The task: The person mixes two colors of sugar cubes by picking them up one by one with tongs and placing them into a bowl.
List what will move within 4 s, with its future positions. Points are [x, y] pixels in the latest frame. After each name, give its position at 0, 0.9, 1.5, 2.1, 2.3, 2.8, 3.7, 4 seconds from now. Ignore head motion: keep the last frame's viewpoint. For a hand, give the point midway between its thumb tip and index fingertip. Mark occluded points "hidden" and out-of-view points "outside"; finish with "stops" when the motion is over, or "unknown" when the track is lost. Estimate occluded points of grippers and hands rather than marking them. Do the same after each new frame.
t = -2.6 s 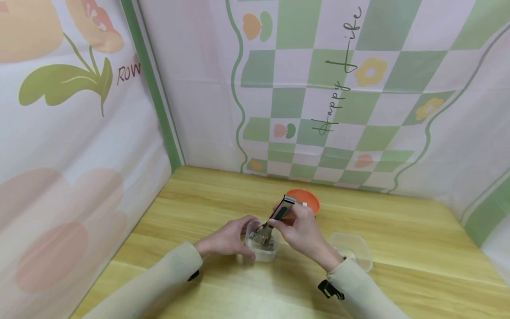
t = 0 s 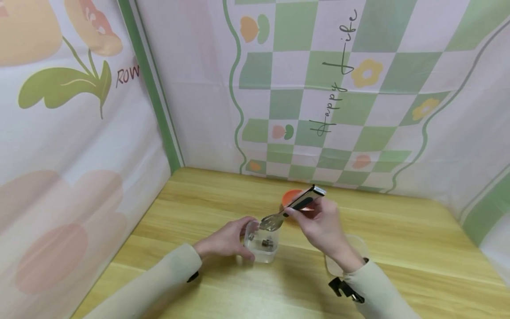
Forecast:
metal tongs with black grip: [292, 207] [325, 188] [326, 188] [323, 189] [320, 191] [303, 199] [277, 219] [275, 220]
brown sugar cube: [267, 224] [297, 206] hidden hidden hidden hidden hidden hidden
right hand: [299, 207] [335, 185] [335, 185] [333, 186] [327, 190] [309, 199] [285, 218] [283, 218]

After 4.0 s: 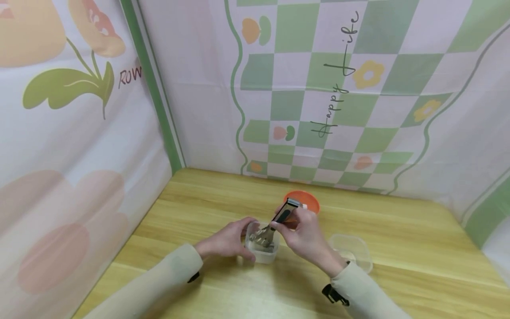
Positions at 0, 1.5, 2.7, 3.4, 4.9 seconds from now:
metal tongs with black grip: [276, 222] [289, 211] [329, 184] [320, 190] [292, 214]
brown sugar cube: hidden [267, 227] [303, 201] hidden hidden
right hand: [284, 219] [296, 209] [337, 180] [330, 187] [297, 213]

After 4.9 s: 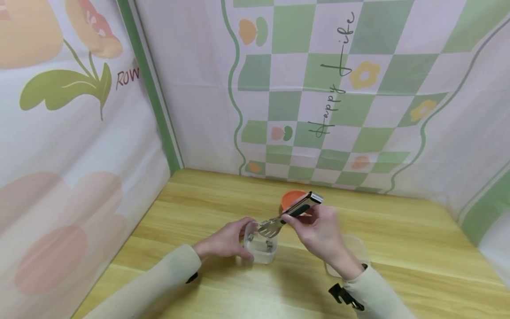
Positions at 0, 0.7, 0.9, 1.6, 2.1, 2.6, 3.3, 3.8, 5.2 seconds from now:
metal tongs with black grip: [289, 214] [275, 222] [274, 222] [270, 221] [273, 221] [287, 214] [316, 193] [330, 183] [330, 182]
brown sugar cube: [250, 237] hidden hidden hidden hidden [259, 231] [286, 209] [302, 200] hidden
right hand: [295, 213] [283, 221] [281, 221] [278, 218] [281, 220] [292, 214] [323, 191] [339, 180] [340, 178]

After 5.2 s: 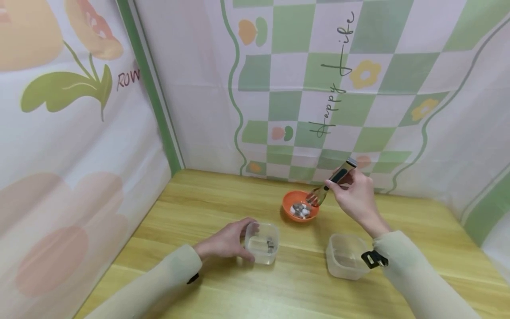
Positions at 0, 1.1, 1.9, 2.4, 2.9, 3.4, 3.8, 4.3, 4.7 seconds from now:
metal tongs with black grip: [331, 183] [302, 206] [277, 227] [274, 230] [275, 229] [281, 222] [294, 210] [312, 194] [315, 187]
brown sugar cube: hidden hidden hidden hidden hidden [264, 240] [270, 228] [285, 212] [295, 208]
right hand: [340, 178] [306, 207] [283, 228] [281, 230] [282, 230] [287, 222] [299, 210] [318, 191] [322, 184]

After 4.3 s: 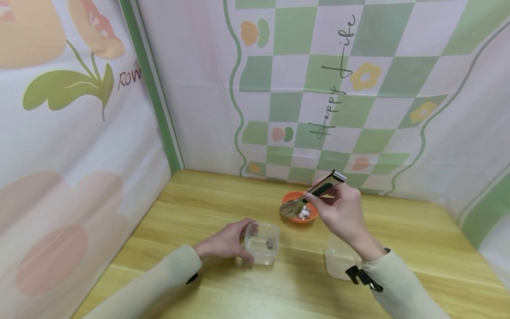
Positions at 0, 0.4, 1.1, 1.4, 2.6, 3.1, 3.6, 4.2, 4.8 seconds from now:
metal tongs with black grip: [312, 194] [315, 188] [310, 188] [312, 187] [298, 204] [279, 219] [276, 223] stops
brown sugar cube: [285, 212] [295, 208] hidden hidden hidden hidden hidden hidden hidden
right hand: [318, 192] [322, 185] [318, 186] [319, 185] [302, 206] [284, 222] [282, 223] stops

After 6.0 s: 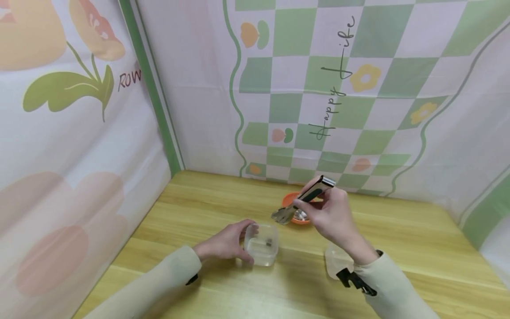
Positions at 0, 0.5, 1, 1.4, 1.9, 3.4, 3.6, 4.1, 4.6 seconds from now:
metal tongs with black grip: [303, 199] [317, 190] [318, 188] [317, 191] [312, 190] [276, 220] stops
brown sugar cube: [277, 217] [296, 209] hidden hidden hidden hidden hidden hidden hidden
right hand: [308, 199] [324, 188] [327, 184] [326, 185] [321, 184] [284, 217] stops

